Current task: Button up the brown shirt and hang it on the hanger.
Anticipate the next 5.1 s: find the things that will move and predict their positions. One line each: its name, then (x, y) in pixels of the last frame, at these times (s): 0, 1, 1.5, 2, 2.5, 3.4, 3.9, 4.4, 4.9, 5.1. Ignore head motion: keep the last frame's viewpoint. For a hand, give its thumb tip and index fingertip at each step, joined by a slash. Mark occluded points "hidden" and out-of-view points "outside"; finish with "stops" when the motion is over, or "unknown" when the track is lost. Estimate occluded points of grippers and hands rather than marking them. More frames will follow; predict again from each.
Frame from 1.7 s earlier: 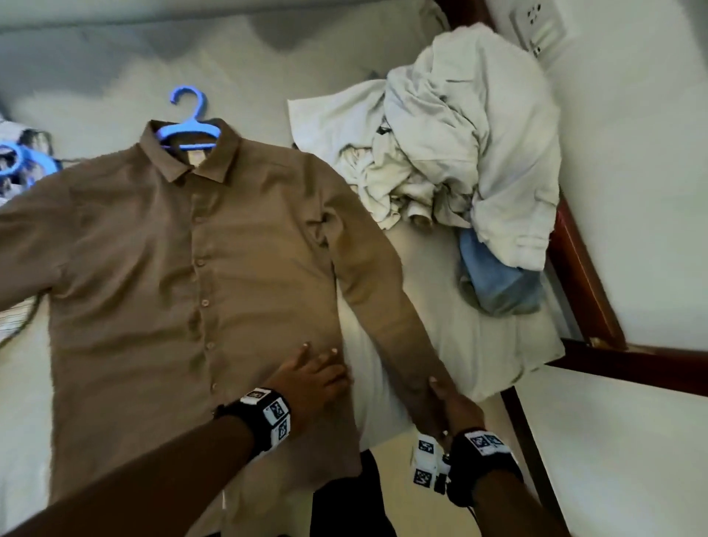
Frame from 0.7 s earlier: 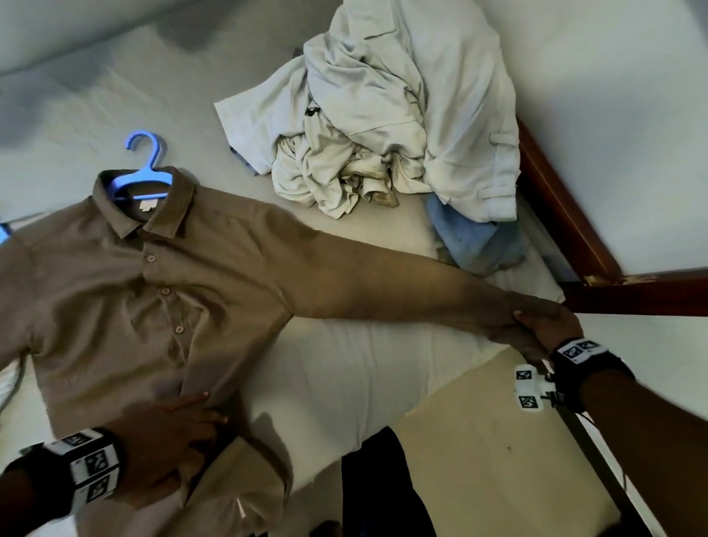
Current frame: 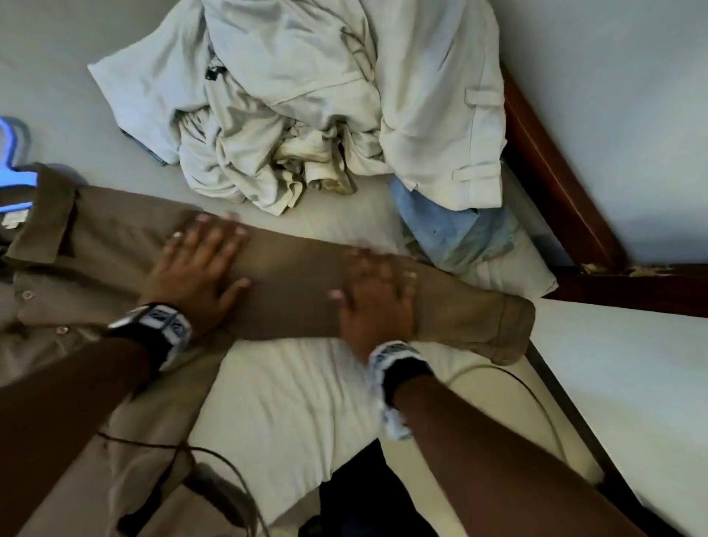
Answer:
brown shirt on blue hanger: (94, 321) (85, 366) (67, 398) hidden hidden hidden hidden hidden hidden hidden
left hand: (246, 281)/(241, 233) (127, 334)/(96, 284) outside unknown
right hand: (340, 295)/(356, 258) (356, 316)/(361, 285) (88, 239)/(118, 222) unknown

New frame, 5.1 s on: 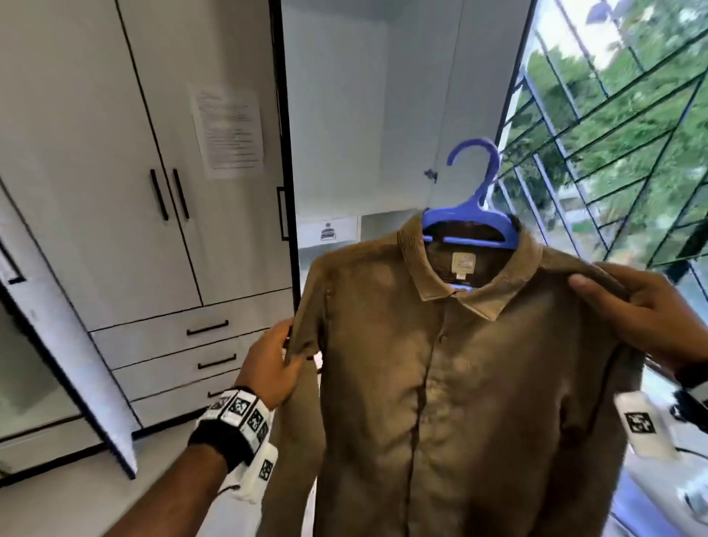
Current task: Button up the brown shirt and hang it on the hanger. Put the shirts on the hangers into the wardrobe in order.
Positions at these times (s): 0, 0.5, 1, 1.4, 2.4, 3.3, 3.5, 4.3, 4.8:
brown shirt on blue hanger: (442, 399) (388, 250) (376, 199) (388, 158) hidden hidden hidden (342, 159) hidden
left hand: (302, 351)/(311, 324) (309, 285)/(309, 251) (344, 237)/(345, 204) (377, 199)/(369, 172) unknown
right hand: (574, 281)/(560, 275) (489, 183)/(486, 191) (449, 127)/(459, 140) (439, 90)/(444, 99) unknown

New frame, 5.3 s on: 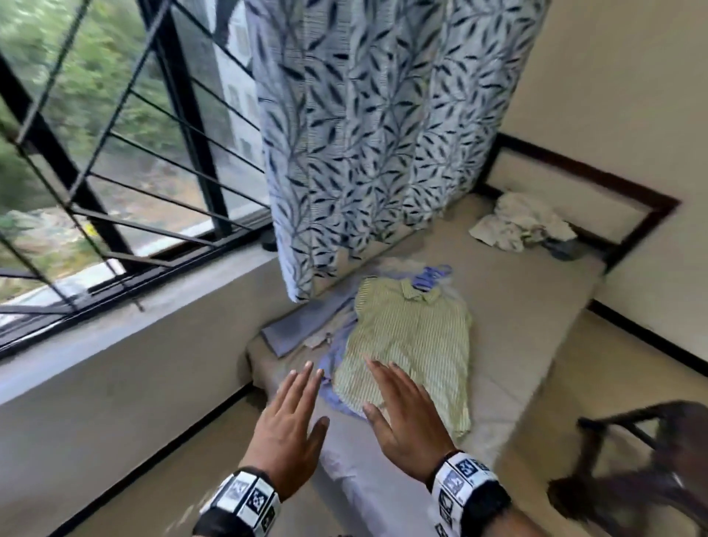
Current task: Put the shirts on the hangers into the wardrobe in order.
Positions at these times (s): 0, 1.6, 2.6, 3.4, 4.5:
green striped shirt on blue hanger: (409, 349) hidden hidden (618, 231) (665, 203)

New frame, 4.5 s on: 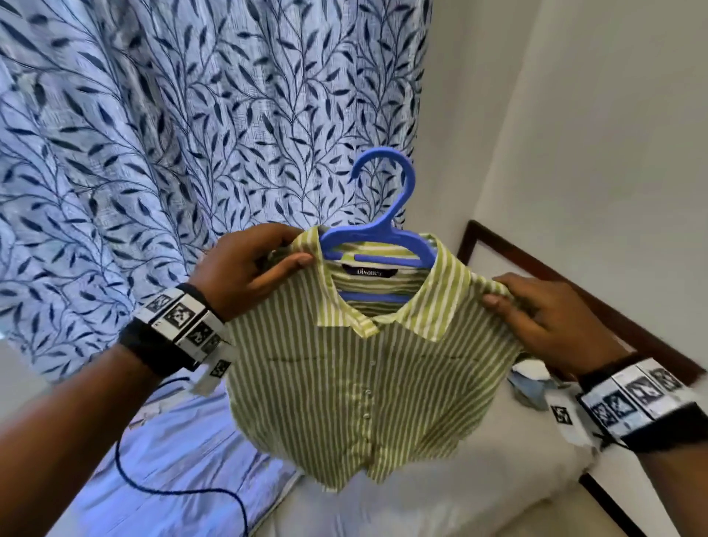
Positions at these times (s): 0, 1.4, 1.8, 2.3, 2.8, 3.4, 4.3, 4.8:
green striped shirt on blue hanger: (367, 387) (435, 385) (401, 420) stops
left hand: (309, 255)/(315, 245) (373, 355)/(373, 350) (331, 351)/(326, 345) (366, 481)/(353, 493) (357, 517)/(356, 524) outside/(390, 510) (385, 520)/(386, 522) (369, 534)/(356, 514)
right hand: (485, 297)/(475, 290) (474, 327)/(469, 341) (406, 328)/(406, 329) (470, 422)/(479, 423) (495, 456)/(497, 461) (471, 484)/(460, 477) (468, 493)/(463, 492) (492, 477)/(485, 461)

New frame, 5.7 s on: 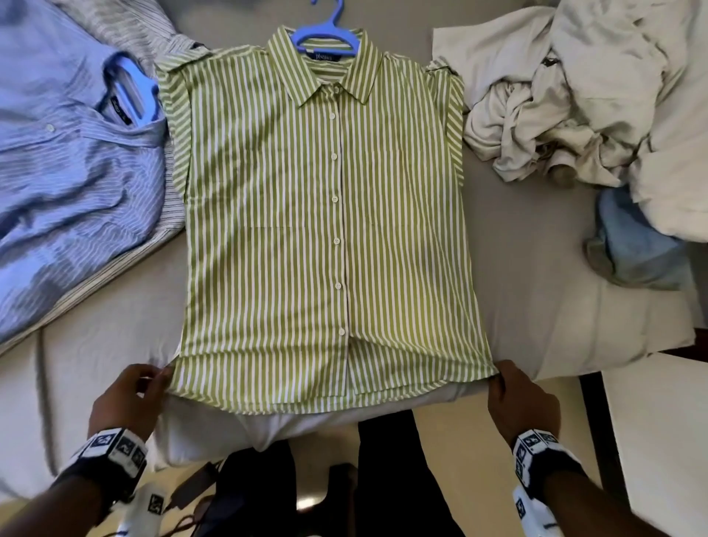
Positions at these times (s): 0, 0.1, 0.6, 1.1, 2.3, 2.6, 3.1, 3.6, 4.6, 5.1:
green striped shirt on blue hanger: (330, 233) (331, 236) (328, 235) (330, 241) (332, 248) (336, 252) (344, 251) (325, 229) hidden hidden
left hand: (168, 368)/(159, 378) (168, 373)/(160, 384) (331, 334)/(342, 297) (295, 283)/(287, 243) (301, 136)/(290, 90) (242, 118)/(208, 81) (257, 159)/(246, 117) outside unknown
right hand: (496, 380)/(499, 376) (496, 384)/(499, 382) (348, 321)/(350, 282) (387, 279)/(403, 242) (352, 141)/(361, 97) (410, 107)/(432, 84) (380, 78)/(402, 68) outside unknown

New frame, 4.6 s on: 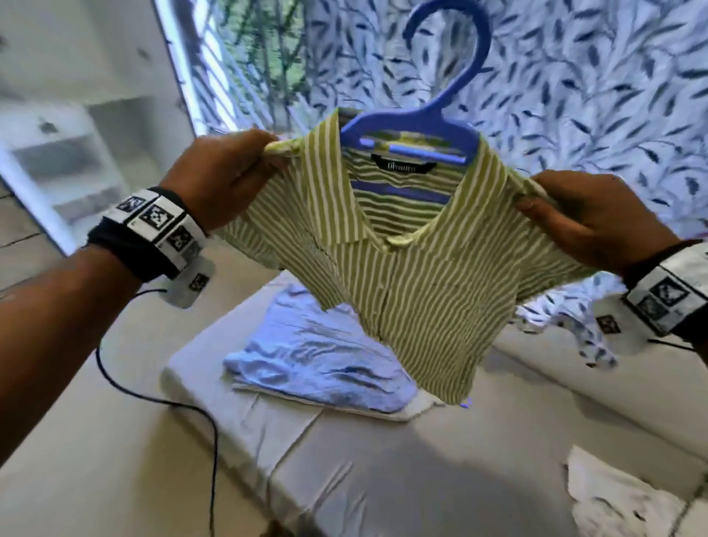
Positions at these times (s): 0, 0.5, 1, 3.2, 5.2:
green striped shirt on blue hanger: (398, 282) (156, 241) (15, 225) hidden outside
left hand: (275, 162)/(279, 155) (15, 168)/(23, 163) outside unknown
right hand: (526, 195)/(532, 212) (248, 150)/(265, 169) (104, 110)/(124, 130) unknown

